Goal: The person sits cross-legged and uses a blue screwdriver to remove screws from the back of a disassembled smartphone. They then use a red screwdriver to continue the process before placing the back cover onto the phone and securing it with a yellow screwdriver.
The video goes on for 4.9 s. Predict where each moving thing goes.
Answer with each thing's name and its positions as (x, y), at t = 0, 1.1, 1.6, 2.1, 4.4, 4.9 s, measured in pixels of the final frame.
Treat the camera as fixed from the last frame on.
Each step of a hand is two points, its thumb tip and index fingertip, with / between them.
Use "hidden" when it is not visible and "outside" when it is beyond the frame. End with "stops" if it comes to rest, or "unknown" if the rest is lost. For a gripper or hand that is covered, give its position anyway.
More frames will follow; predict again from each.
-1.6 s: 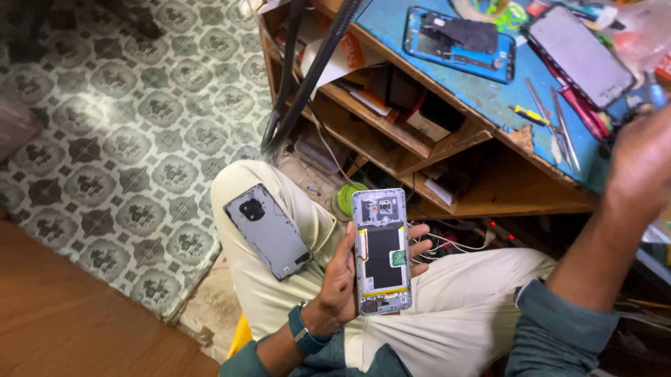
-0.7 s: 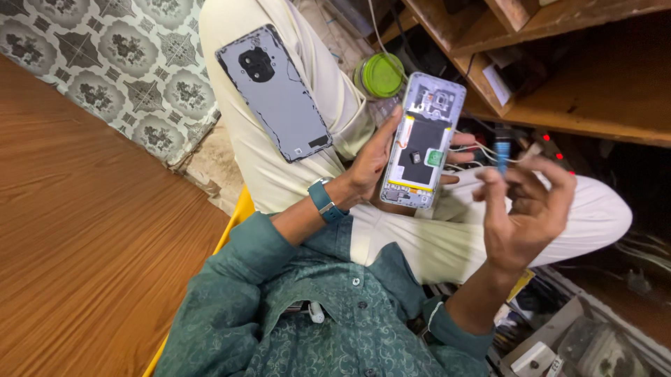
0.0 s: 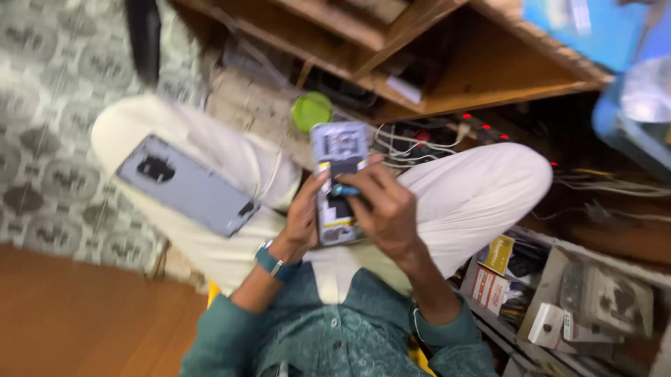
opened smartphone with exposed battery: (342, 182) (419, 186) (421, 175) (423, 172) stops
blue precision screwdriver: (346, 191) (463, 198) (457, 178) (461, 172) stops
left hand: (324, 172)/(354, 166) (618, 41)/outside outside outside outside outside
right hand: (349, 192)/(346, 174) (433, 191)/(427, 176) (431, 177)/(419, 165) (434, 175)/(423, 163) stops

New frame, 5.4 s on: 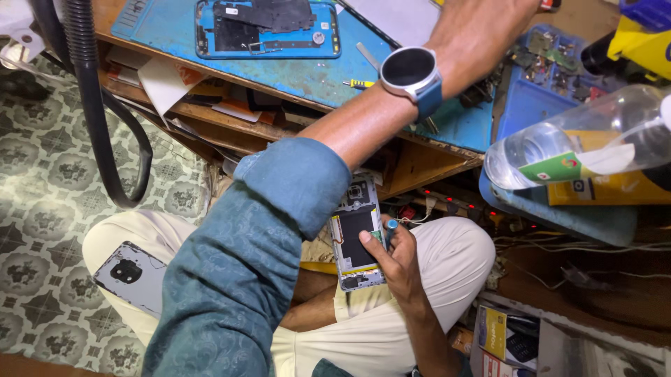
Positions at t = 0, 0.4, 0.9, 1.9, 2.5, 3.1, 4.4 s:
opened smartphone with exposed battery: (358, 232) (359, 229) (359, 227) (311, 239) (311, 236) (320, 239) (318, 235)
blue precision screwdriver: (390, 228) (394, 225) (392, 227) (346, 208) (330, 217) (313, 219) (309, 213)
right hand: (364, 236)/(360, 228) (367, 232)/(364, 220) (366, 230)/(362, 216) (336, 211)/(378, 193) (325, 217)/(347, 206) (319, 222)/(319, 212) (315, 211)/(322, 195)

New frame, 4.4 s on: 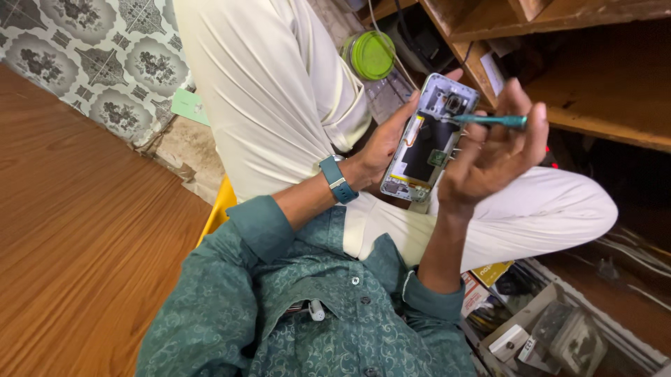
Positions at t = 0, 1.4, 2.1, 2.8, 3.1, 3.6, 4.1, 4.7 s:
blue precision screwdriver: (483, 119) (511, 136) (500, 128) (502, 125) (499, 125) (502, 125) (525, 127) (450, 143)
right hand: (483, 119)/(547, 113) (488, 132)/(564, 152) (485, 127)/(541, 131) (516, 131)/(551, 123) (509, 129)/(552, 120) (507, 126)/(556, 118) (501, 119)/(595, 133) (432, 132)/(472, 116)

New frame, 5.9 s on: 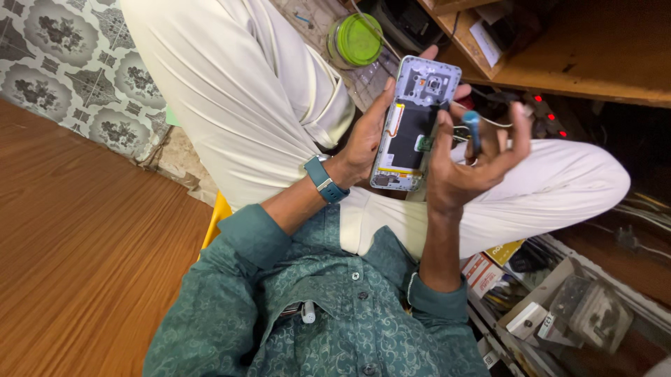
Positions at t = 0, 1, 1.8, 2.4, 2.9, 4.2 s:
blue precision screwdriver: (473, 132) (468, 113) (437, 111) (441, 110) (443, 102) (487, 112)
left hand: (388, 77)/(431, 51) (399, 86)/(435, 66) (399, 90)/(433, 70) (399, 90)/(432, 68) (399, 91)/(432, 70) (403, 89)/(433, 64)
right hand: (449, 115)/(520, 112) (453, 110)/(524, 121) (432, 109)/(478, 114) (451, 106)/(492, 100) (452, 104)/(491, 89) (464, 116)/(549, 117)

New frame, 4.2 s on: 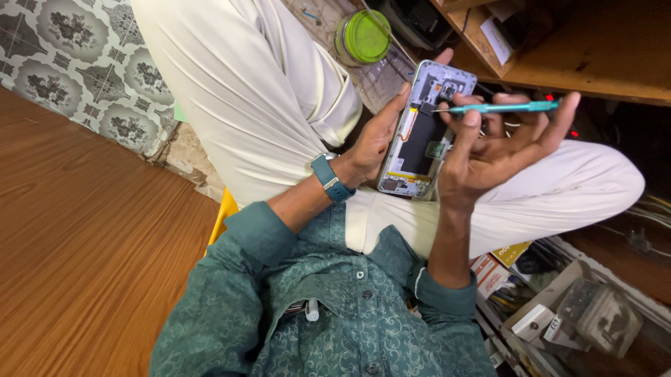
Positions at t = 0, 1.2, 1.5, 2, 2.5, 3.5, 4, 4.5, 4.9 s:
opened smartphone with exposed battery: (427, 130) (430, 137) (429, 140) (428, 139) (419, 143) (429, 144) (431, 140) stops
blue precision screwdriver: (497, 108) (535, 92) (499, 91) (514, 88) (496, 85) (509, 94) (518, 87) (554, 97) (522, 133)
left hand: (410, 85)/(441, 58) (417, 90)/(451, 72) (411, 96)/(449, 89) (414, 90)/(457, 74) (405, 107)/(438, 108) (416, 93)/(459, 78) (416, 91)/(457, 73) (420, 91)/(458, 72) (422, 89)/(461, 72)
right hand: (474, 112)/(562, 112) (507, 92)/(605, 106) (488, 89)/(546, 86) (517, 88)/(571, 82) (489, 84)/(535, 74) (525, 94)/(564, 77) (516, 89)/(582, 72) (517, 89)/(634, 107) (484, 126)/(562, 117)

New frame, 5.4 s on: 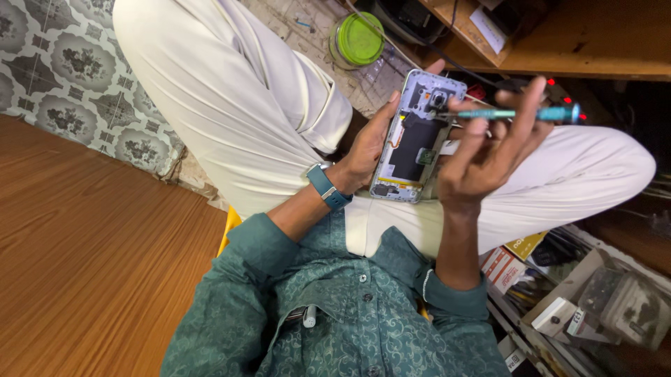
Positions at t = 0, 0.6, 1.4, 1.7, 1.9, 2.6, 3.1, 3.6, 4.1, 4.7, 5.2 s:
blue precision screwdriver: (507, 114) (493, 80) (465, 82) (447, 65) (461, 65) (471, 70) (524, 103) (528, 99) (509, 106) (487, 95) (497, 91)
left hand: (397, 91)/(434, 69) (407, 98)/(434, 67) (401, 102)/(426, 80) (397, 98)/(432, 99) (399, 98)/(435, 107) (401, 95)/(429, 74) (397, 89)/(429, 60) (394, 89)/(435, 70) (394, 91)/(434, 69) (392, 91)/(431, 71) (386, 88)/(423, 63)
right hand: (468, 113)/(543, 90) (470, 85)/(563, 81) (462, 75)/(509, 59) (458, 70)/(487, 45) (472, 67)/(511, 41) (449, 73)/(535, 59) (496, 98)/(621, 112) (498, 95)/(600, 112) (485, 102)/(568, 113) (473, 96)/(537, 92) (502, 93)/(552, 83)

